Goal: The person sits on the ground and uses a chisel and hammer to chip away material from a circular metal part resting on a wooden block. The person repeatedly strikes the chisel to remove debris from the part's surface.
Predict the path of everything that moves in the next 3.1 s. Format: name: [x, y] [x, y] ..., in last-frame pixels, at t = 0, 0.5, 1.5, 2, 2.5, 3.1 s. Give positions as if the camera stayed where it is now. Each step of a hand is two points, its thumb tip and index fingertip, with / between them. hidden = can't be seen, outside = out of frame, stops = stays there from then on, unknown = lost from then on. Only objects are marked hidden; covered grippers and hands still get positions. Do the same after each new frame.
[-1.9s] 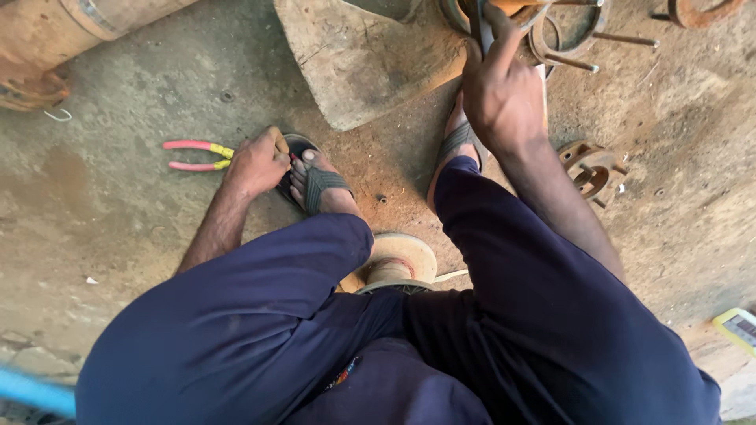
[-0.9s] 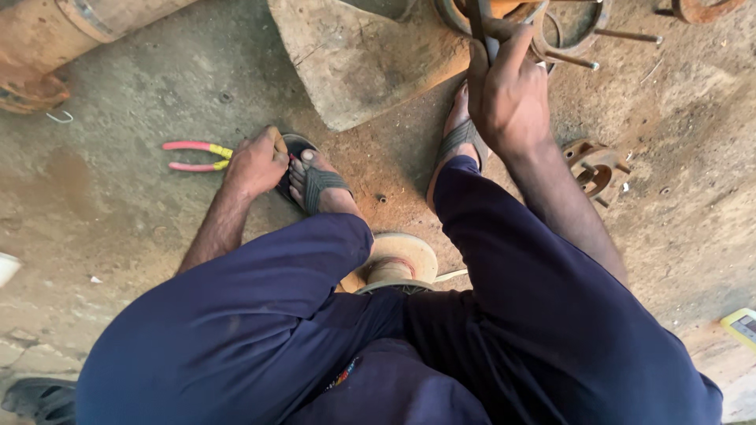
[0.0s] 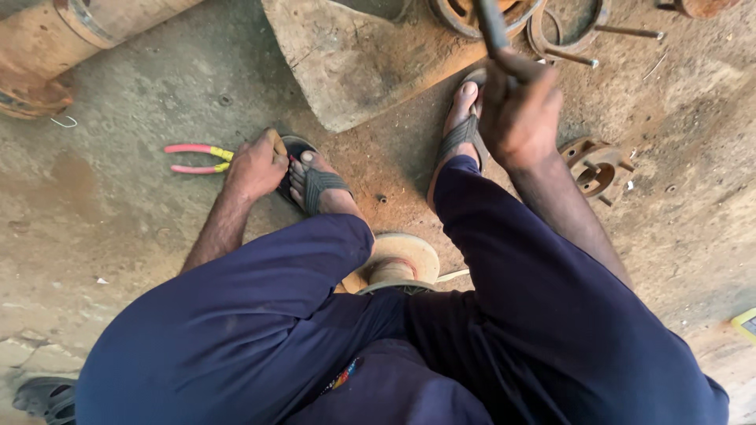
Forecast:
dark flat steel chisel: [496, 35] [471, 30] [539, 12] outside outside hidden
right hand: [489, 61]/[504, 53] [477, 68]/[485, 55] [557, 34]/[564, 9] outside outside outside

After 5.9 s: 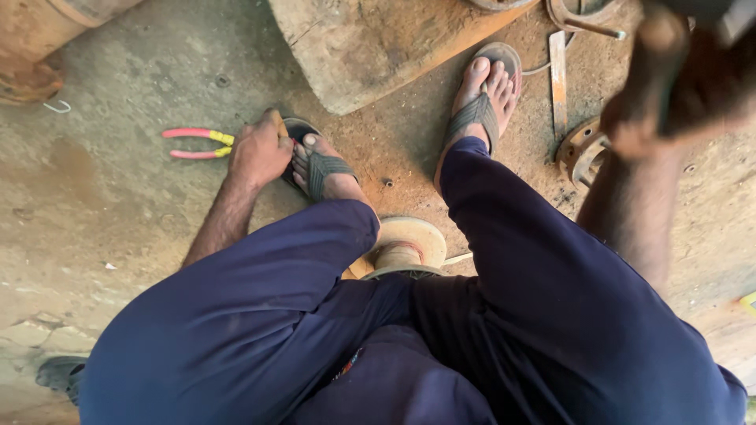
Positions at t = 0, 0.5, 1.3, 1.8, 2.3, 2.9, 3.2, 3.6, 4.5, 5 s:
dark flat steel chisel: [697, 14] [558, 23] [558, 12] [557, 20] [557, 21] [551, 12] [543, 12] [556, 17] [592, 19] [555, 15]
left hand: [287, 140]/[276, 122] [288, 142]/[273, 127] [298, 148]/[282, 134] [299, 149]/[285, 136] [299, 145]/[286, 134] [299, 144]/[283, 134] [302, 142]/[283, 132] [305, 144]/[283, 135] [307, 142]/[289, 123] [307, 143]/[291, 126]
right hand: [656, 33]/[708, 9] [573, 35]/[640, 18] [575, 6]/outside [575, 23]/[609, 2] [584, 23]/outside [587, 25]/[614, 0] [563, 17]/[583, 0] [573, 22]/[589, 8] [585, 25]/[607, 8] [586, 22]/[600, 8]

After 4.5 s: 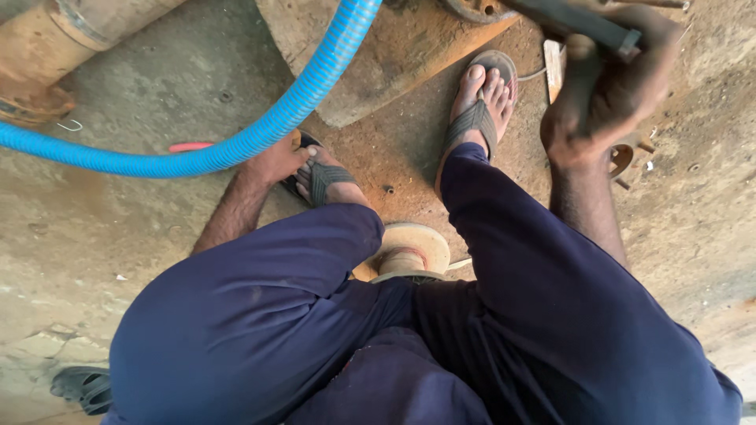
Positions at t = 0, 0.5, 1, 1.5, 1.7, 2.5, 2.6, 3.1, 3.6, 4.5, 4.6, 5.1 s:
dark flat steel chisel: [575, 21] [540, 20] [533, 16] [584, 16] [610, 12] [571, 12] [614, 16] [595, 22] [584, 16] [656, 37] [598, 47] [586, 27]
right hand: [570, 27]/[588, 10] [570, 25]/[581, 11] [581, 24]/outside [608, 22]/outside [616, 16]/outside [622, 18]/outside [627, 14]/outside [621, 20]/outside [629, 14]/outside [645, 52]/[644, 20] [611, 54]/[602, 26] [587, 48]/[592, 14]

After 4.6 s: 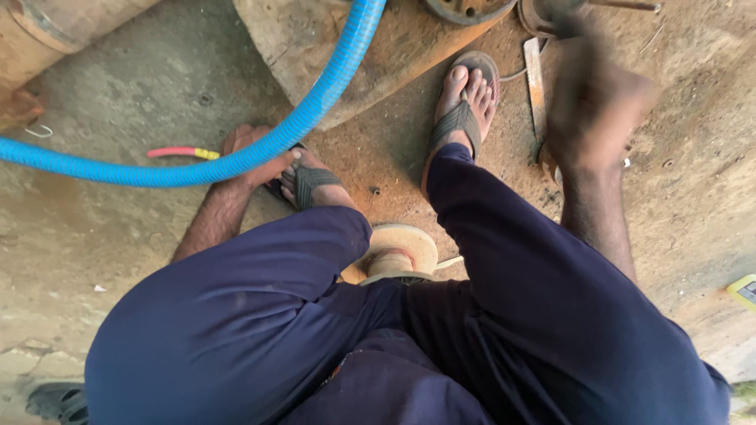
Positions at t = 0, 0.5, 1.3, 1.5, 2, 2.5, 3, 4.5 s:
dark flat steel chisel: [576, 41] [564, 21] [530, 23] [530, 25] [521, 22] [540, 15] [551, 17] [573, 6]
right hand: [589, 49]/[580, 21] [566, 42]/[570, 9] [556, 49]/[557, 26] [562, 49]/[556, 25] [553, 49]/[556, 18] [567, 35]/[568, 9] [578, 35]/[590, 3] [583, 22]/outside

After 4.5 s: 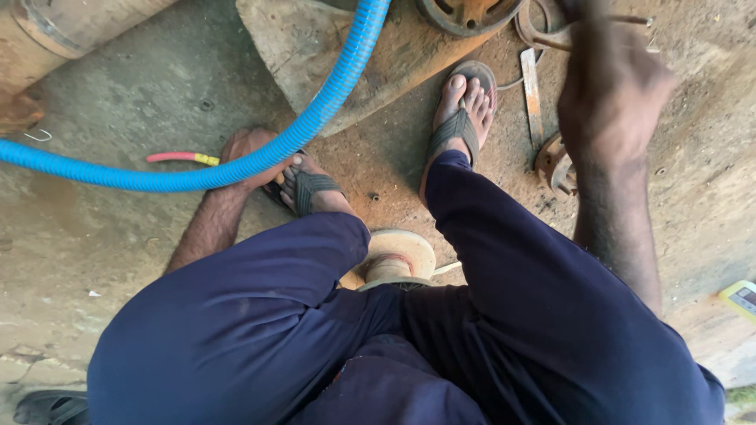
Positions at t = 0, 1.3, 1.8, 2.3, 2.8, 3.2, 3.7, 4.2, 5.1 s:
dark flat steel chisel: [579, 14] [556, 26] [580, 40] [543, 55] [511, 68] [487, 78] [415, 59] stops
rusty flanged metal housing with slots: [470, 13] [470, 13] [470, 13] [470, 13] [470, 13] [470, 13] [470, 13] [498, 15] [610, 109]
left hand: [299, 159]/[282, 154] [280, 157]/[262, 151] [263, 149]/[242, 139] [262, 149]/[241, 139] [266, 150]/[246, 138] [273, 154]/[253, 140] [271, 153]/[252, 140] [258, 155]/[238, 150] [259, 155]/[238, 152]
right hand: [588, 30]/outside [569, 46]/[591, 7] [589, 65]/[601, 45] unknown

